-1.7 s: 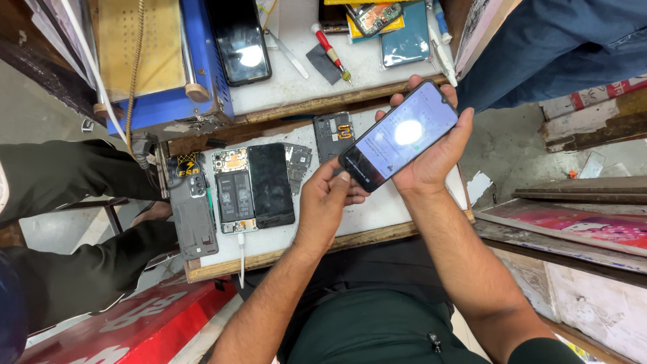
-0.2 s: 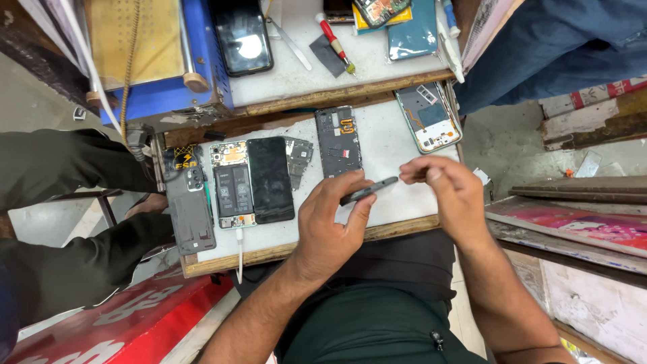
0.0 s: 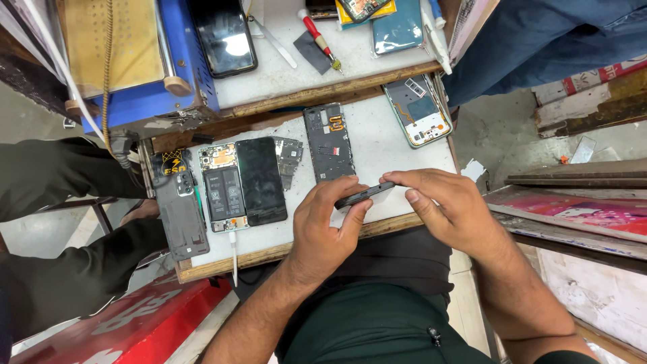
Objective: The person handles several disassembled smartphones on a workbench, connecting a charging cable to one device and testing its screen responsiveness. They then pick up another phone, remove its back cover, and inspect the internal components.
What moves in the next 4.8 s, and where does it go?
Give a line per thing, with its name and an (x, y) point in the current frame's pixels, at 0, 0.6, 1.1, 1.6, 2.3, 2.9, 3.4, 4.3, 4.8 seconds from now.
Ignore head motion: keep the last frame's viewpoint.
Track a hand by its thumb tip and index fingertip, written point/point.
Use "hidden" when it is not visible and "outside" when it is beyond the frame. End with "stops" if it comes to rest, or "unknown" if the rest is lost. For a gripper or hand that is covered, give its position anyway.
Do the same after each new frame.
left hand: (369, 203)/(353, 179) (213, 153)/(207, 147) (182, 122)/(176, 120) (348, 202)/(352, 189) (347, 208)/(353, 192) (346, 200)/(356, 183) (352, 203)/(359, 188) (358, 193)/(360, 184) (263, 152)/(263, 150)
right hand: (409, 193)/(393, 178) (398, 189)/(381, 185) (396, 185)/(369, 181) (385, 184)/(360, 184) (383, 181)/(357, 182) (384, 183)/(358, 179) (380, 185)/(353, 180) (380, 184)/(355, 179) (373, 194)/(360, 185)

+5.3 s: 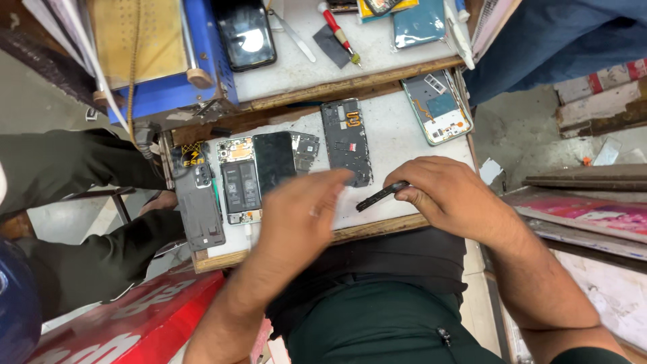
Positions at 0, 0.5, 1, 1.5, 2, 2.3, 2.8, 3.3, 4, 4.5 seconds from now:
black smartphone without back cover: (382, 196) (376, 193) (384, 195) (408, 190) (407, 191) (408, 187) (412, 188) (410, 187) (401, 195) (401, 177)
left hand: (328, 183)/(333, 170) (365, 195)/(365, 186) (357, 208)/(365, 182) (353, 207)/(356, 192) (347, 206)/(358, 193) (346, 209)/(359, 188) (353, 207)/(362, 187) (354, 205)/(359, 188) (341, 207)/(352, 194) (360, 219)/(358, 187)
right hand: (401, 195)/(393, 184) (388, 197)/(382, 181) (392, 201)/(382, 186) (430, 183)/(430, 169) (442, 180)/(439, 175) (442, 176)/(438, 172) (445, 175)/(444, 171) (445, 174)/(444, 173) (432, 182)/(436, 177) (441, 159)/(421, 156)

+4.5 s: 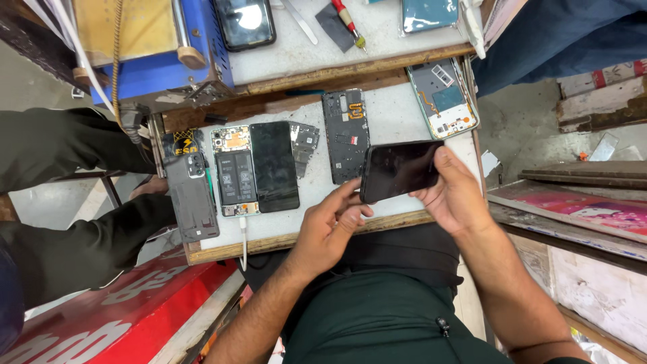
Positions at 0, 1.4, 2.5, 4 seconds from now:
black smartphone without back cover: (402, 170) (353, 145) (354, 144) (356, 156)
left hand: (359, 211)/(358, 178) (379, 178)/(346, 133) (386, 183)/(347, 128) (321, 191)/(384, 143)
right hand: (444, 152)/(423, 148) (390, 207)/(386, 179) (391, 201)/(386, 173) (431, 201)/(423, 190)

